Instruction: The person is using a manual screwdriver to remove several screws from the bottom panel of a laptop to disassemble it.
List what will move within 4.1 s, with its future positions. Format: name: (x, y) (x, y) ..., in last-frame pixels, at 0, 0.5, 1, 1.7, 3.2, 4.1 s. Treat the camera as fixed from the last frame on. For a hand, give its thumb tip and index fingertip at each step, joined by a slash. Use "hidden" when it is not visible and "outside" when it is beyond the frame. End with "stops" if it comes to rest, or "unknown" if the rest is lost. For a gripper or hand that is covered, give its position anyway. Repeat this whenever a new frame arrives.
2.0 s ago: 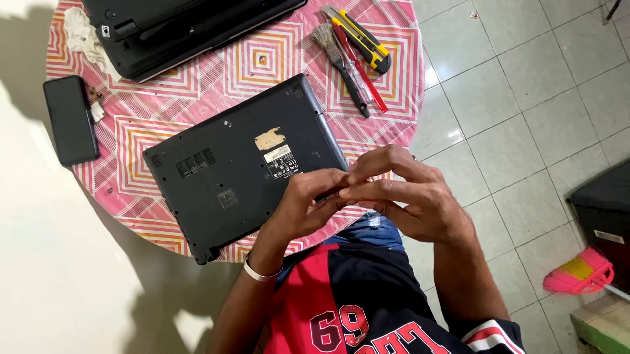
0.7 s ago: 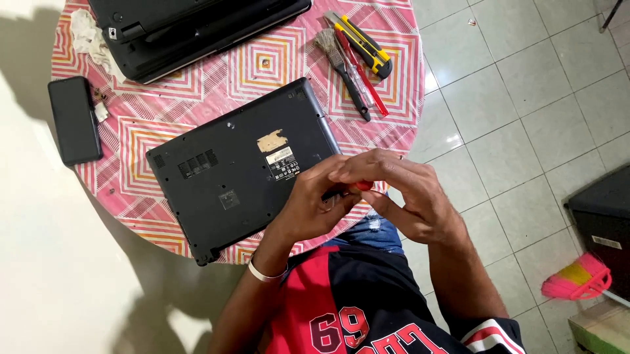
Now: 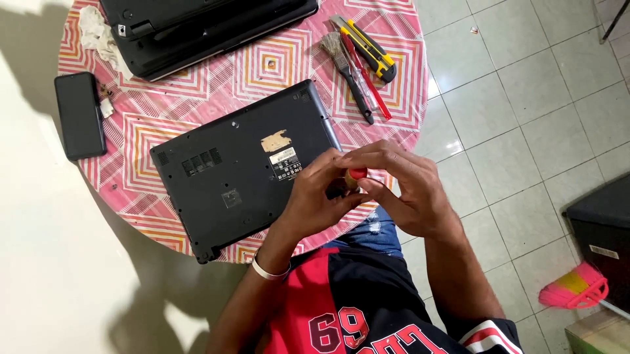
red-handled screwdriver: (354, 178) (354, 183) (361, 185) (353, 191) (359, 178) (357, 184)
left hand: (371, 193)/(358, 177) (362, 195)/(358, 181) (367, 197)/(361, 181) (370, 201)/(361, 186) (369, 195)/(357, 177) (371, 200)/(356, 191)
right hand: (356, 179)/(342, 166) (358, 190)/(346, 180) (354, 202)/(360, 185) (367, 196)/(358, 197) (353, 190)/(355, 164) (361, 192)/(352, 172)

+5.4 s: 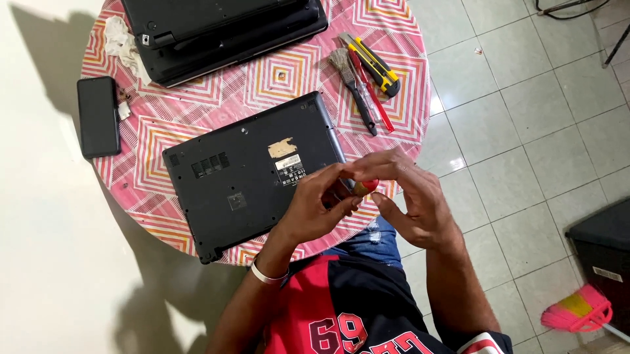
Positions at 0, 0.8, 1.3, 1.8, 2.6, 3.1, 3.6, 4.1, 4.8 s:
red-handled screwdriver: (363, 186) (361, 182) (402, 175) (377, 186) (364, 169) (365, 178) (362, 173) (364, 173) (365, 181)
black laptop with torn tan sticker: (259, 175) (259, 175) (259, 175) (259, 175) (259, 175) (253, 194) (251, 193) (260, 190) (265, 192)
left hand: (364, 200)/(357, 181) (362, 197)/(358, 179) (351, 209)/(356, 187) (351, 206)/(352, 195) (179, 203)/(165, 198) (196, 223)/(189, 214) (186, 233)/(187, 219) (244, 263)/(192, 226) (227, 271)/(186, 229)
right hand: (362, 195)/(355, 175) (353, 198)/(355, 162) (393, 143)/(384, 129) (361, 165)/(353, 155) (355, 171)/(350, 160) (357, 187)/(353, 172) (350, 180)/(354, 169) (351, 177)/(354, 166) (350, 188)/(355, 186)

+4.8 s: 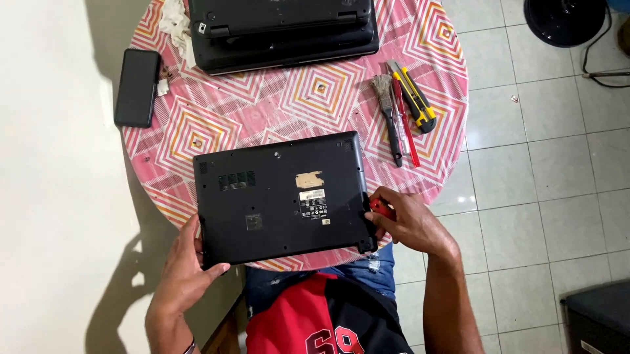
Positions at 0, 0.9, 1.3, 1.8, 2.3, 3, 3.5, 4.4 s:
red-handled screwdriver: (382, 209) (375, 198) (404, 162) (373, 122) (371, 126) (355, 127) (354, 129) (363, 117)
black laptop with torn tan sticker: (282, 199) (277, 206) (278, 212) stops
left hand: (226, 264)/(195, 214) (217, 246)/(190, 203) (332, 209)/(331, 179) (335, 207)/(334, 178) (354, 142)/(361, 134) (355, 137)/(363, 138) (355, 138)/(360, 135) (357, 135)/(356, 132)
right hand: (366, 214)/(371, 212) (361, 205)/(362, 203) (413, 159)/(413, 125) (369, 126)/(376, 98) (361, 128)/(363, 101) (348, 120)/(343, 118) (342, 120)/(339, 126) (342, 115)/(354, 101)

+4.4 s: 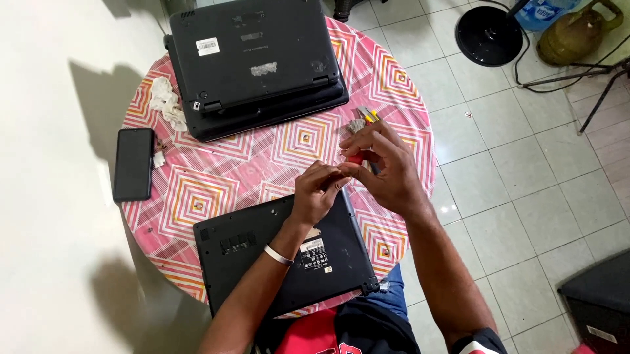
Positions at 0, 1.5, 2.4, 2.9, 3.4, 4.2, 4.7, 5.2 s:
red-handled screwdriver: (352, 162) (362, 160) (358, 165) (356, 167) (354, 165) (374, 162) (389, 216) (372, 229)
left hand: (348, 176)/(347, 174) (348, 175)/(352, 171) (355, 179)/(348, 179) (350, 180)/(351, 176) (349, 179)/(350, 175) (338, 179)/(346, 172) (341, 188)/(334, 187) (334, 187)/(332, 182)
right hand: (338, 166)/(345, 153) (349, 161)/(349, 141) (347, 171)/(354, 156) (355, 162)/(347, 154) (355, 165)/(348, 147) (380, 149)/(376, 138) (375, 185)/(368, 171) (362, 198)/(355, 189)

